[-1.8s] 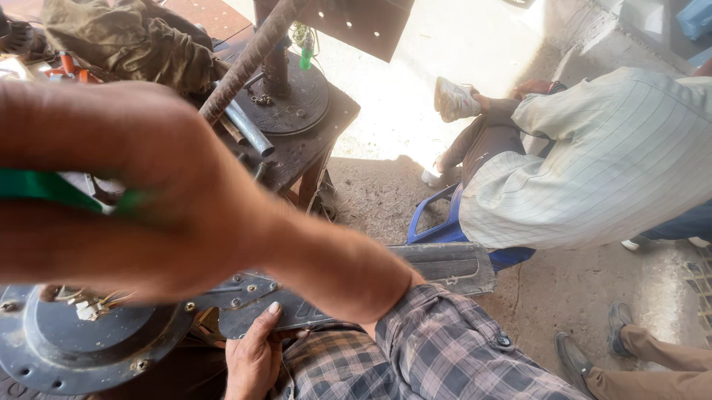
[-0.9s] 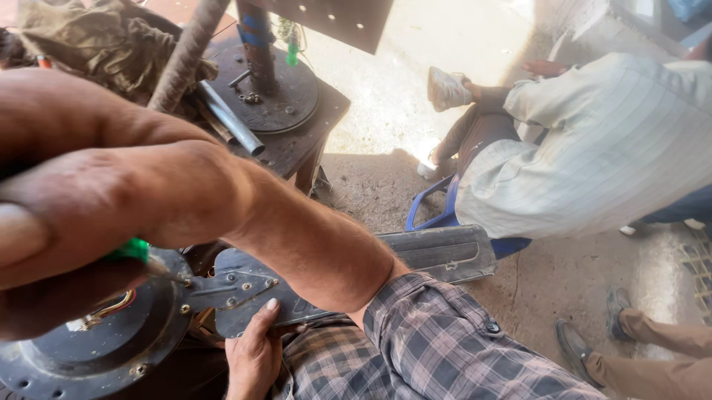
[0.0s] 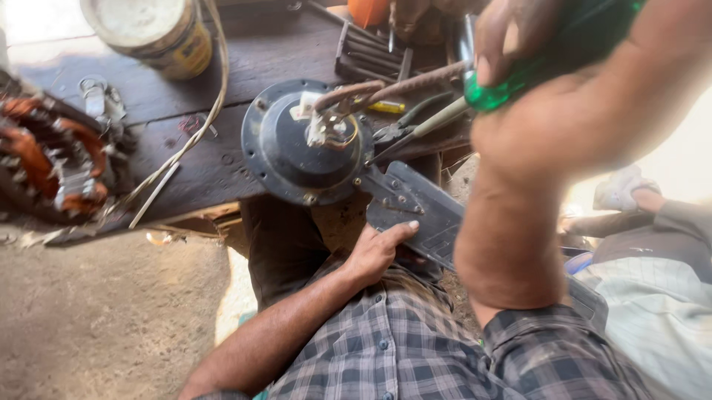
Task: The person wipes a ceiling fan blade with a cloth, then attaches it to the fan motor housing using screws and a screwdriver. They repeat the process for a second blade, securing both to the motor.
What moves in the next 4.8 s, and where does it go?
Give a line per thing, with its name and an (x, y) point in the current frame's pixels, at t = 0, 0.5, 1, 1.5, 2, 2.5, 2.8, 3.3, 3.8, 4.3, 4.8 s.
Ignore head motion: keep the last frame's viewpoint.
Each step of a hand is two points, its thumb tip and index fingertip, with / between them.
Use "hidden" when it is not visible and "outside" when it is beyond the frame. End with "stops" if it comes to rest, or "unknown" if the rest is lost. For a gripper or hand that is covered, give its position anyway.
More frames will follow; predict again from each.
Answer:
green-handled screwdriver: (478, 96) (504, 94) (499, 106) (503, 113) (516, 129) (544, 135) (489, 127) (474, 127) (391, 118) (445, 85) (443, 89)
dark grey fan blade: (451, 233) (445, 228) (452, 229) (452, 224) (454, 230) (450, 217) (459, 235) (473, 243) (446, 260) (450, 240) (424, 259)
left hand: (412, 225)/(417, 214) (410, 224)/(413, 211) (407, 221)/(413, 211) (408, 218)/(415, 209) (408, 220)/(415, 211) (407, 217)/(413, 205) (404, 218)/(408, 205) (394, 209)/(395, 196) (386, 214)/(380, 194) (387, 202)/(380, 179) (366, 198)/(362, 177)
right hand: (652, 16)/(545, 9) (627, 59)/(609, 90) (621, 94)/(612, 134) (593, 117)/(604, 158) (618, 126)/(639, 131) (574, 127)/(583, 164) (583, 132)/(587, 158) (450, 139)/(456, 136) (368, 183)/(362, 177) (462, 146)/(465, 129) (553, 183)/(556, 198)

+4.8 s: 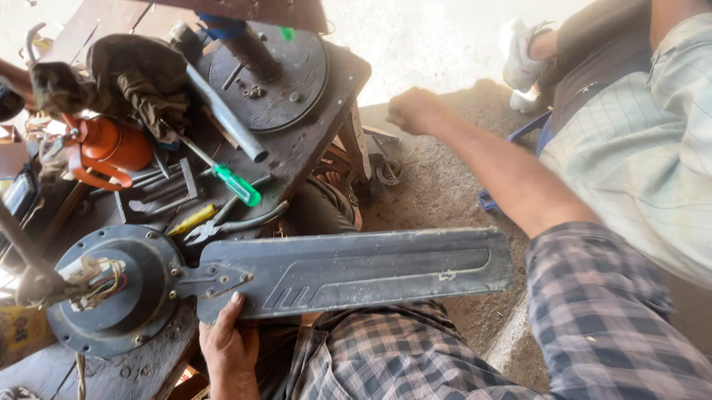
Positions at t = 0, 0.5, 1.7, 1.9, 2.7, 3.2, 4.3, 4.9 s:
dark grey fan blade: (354, 271) (347, 287) (343, 299) (343, 301) (351, 262) stops
dark fan blade with pink trim: hidden hidden hidden hidden (424, 136) (238, 162) (257, 207) (277, 203)
dirty olive-brown cloth: (128, 78) (128, 78) (128, 78) (128, 78) (128, 78) (128, 78) (165, 58) (177, 74)
left hand: (235, 297)/(225, 281) (221, 309)/(224, 291) unknown
right hand: (389, 120)/(404, 126) (388, 126)/(388, 123) (376, 124)/(377, 127) (390, 111)/(392, 112) (409, 101)/(399, 90) (220, 323)/(198, 326) (226, 65)/(199, 14) (185, 50)/(175, 23)

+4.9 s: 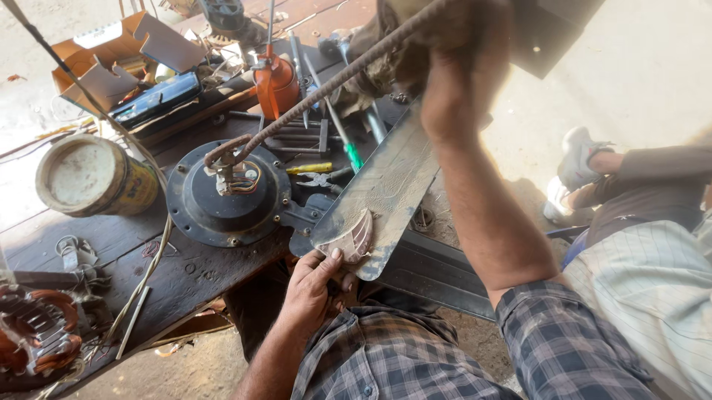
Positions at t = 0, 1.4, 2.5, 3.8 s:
dark fan blade with pink trim: (395, 183) (439, 144) (442, 129) (438, 146)
dirty olive-brown cloth: (417, 50) (479, 109) (480, 123) (481, 102)
left hand: (336, 249)/(349, 255) (408, 183)/(411, 193) (402, 176)/(404, 187) (381, 166)/(388, 182)
right hand: (444, 36)/(448, 16) (488, 98)/(507, 78) (475, 167)/(465, 152) (466, 106)/(454, 103)

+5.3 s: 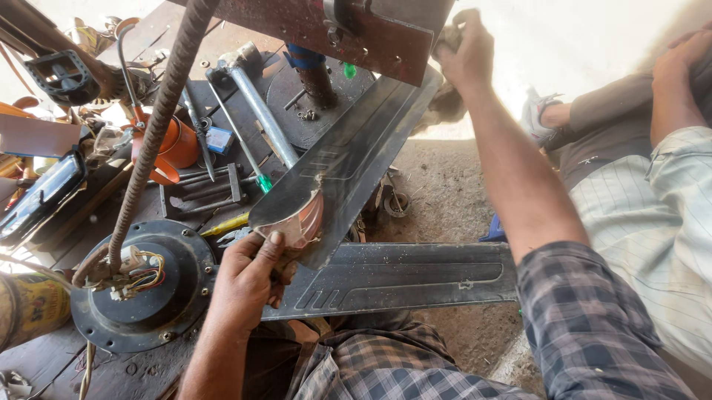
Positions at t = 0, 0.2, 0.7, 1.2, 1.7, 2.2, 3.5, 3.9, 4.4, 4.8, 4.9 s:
dark fan blade with pink trim: (358, 150) (354, 156) (356, 151) (352, 146) (366, 126) (350, 156) (339, 181) (348, 161) (347, 167) (334, 184) (331, 188)
dirty olive-brown cloth: (447, 78) (404, 129) (450, 95) (420, 132) (349, 160) (435, 113) (398, 109) (443, 118) (439, 130) (416, 113) (415, 134)
left hand: (276, 231)/(295, 244) (281, 232)/(299, 246) (289, 234)/(301, 247) (282, 248)/(296, 251) (304, 238)/(309, 238) (306, 250)/(307, 242) (267, 261)/(286, 225) (264, 265)/(281, 230) (264, 268)/(279, 232) (270, 267)/(278, 233) (275, 270)/(272, 235)
right hand: (440, 42)/(454, 23) (411, 125)/(404, 108) (423, 97)/(422, 81) (410, 38)/(410, 29) (346, 183)/(333, 170) (428, 61)/(418, 53) (396, 100)/(379, 87) (437, 65)/(424, 61) (450, 77)/(438, 75) (415, 119)/(406, 116) (411, 119)/(396, 114)

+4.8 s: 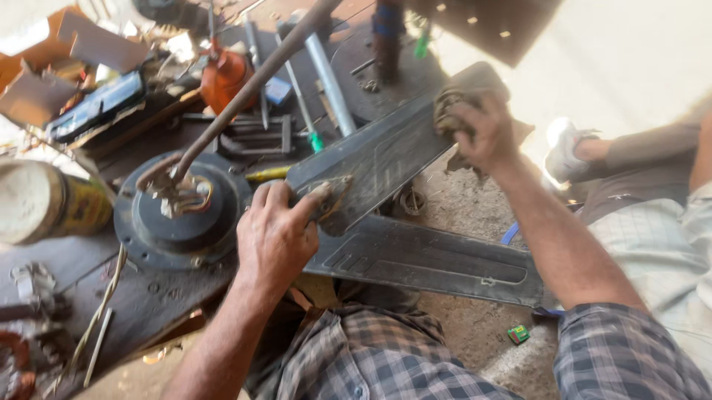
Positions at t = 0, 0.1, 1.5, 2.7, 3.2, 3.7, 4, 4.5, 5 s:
dark fan blade with pink trim: (384, 153) (381, 156) (365, 218) (264, 276) (69, 222) (60, 310) (106, 360) (129, 368) (137, 368)
dirty olive-brown cloth: (469, 106) (465, 126) (511, 94) hidden hidden hidden hidden hidden hidden
left hand: (303, 222)/(320, 189) (308, 226)/(315, 190) (235, 323)/(238, 274) outside/(126, 384) outside (164, 374)/outside (172, 394)/(53, 350) (183, 387)/(84, 344) (190, 394)/(102, 352)
right hand: (467, 112)/(459, 106) (464, 110)/(451, 102) (526, 88)/(518, 69) (343, 241)/(325, 225) (240, 297)/(243, 286) (298, 205)/(296, 200) (362, 83)/(352, 73) (353, 84)/(345, 78) (365, 85)/(358, 77)

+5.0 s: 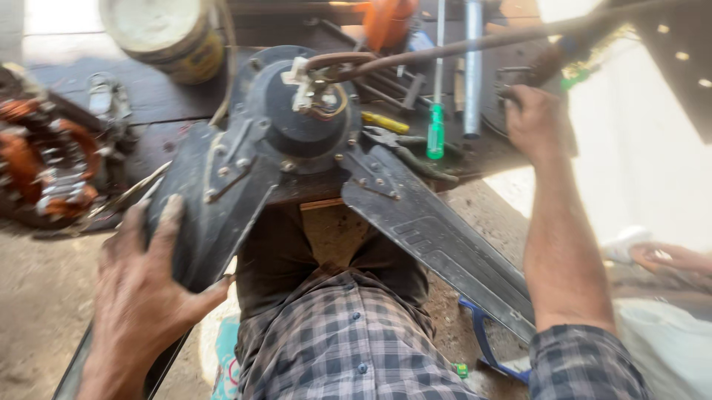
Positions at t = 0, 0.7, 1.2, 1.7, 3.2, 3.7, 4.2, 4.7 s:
dark fan blade with pink trim: (195, 233) (152, 277) (68, 371) (71, 378) (56, 391) (46, 379) (41, 396) (40, 394)
small metal screw: hidden hidden (237, 145) (205, 155) (272, 211) (237, 179) stops
left hand: (226, 284)/(173, 200) (214, 298)/(161, 220) (190, 322)/(133, 246) (190, 328)/(139, 251) (188, 344)/(135, 266) (169, 328)/(142, 251) (177, 332)/(134, 258) (181, 330)/(137, 253)
right hand: (510, 103)/(507, 92) (452, 114)/(452, 111) (242, 150)/(234, 140) (221, 157)/(204, 152) (293, 218)/(269, 206) (262, 176)/(238, 168) (259, 175)/(240, 176) (259, 181)/(235, 178)

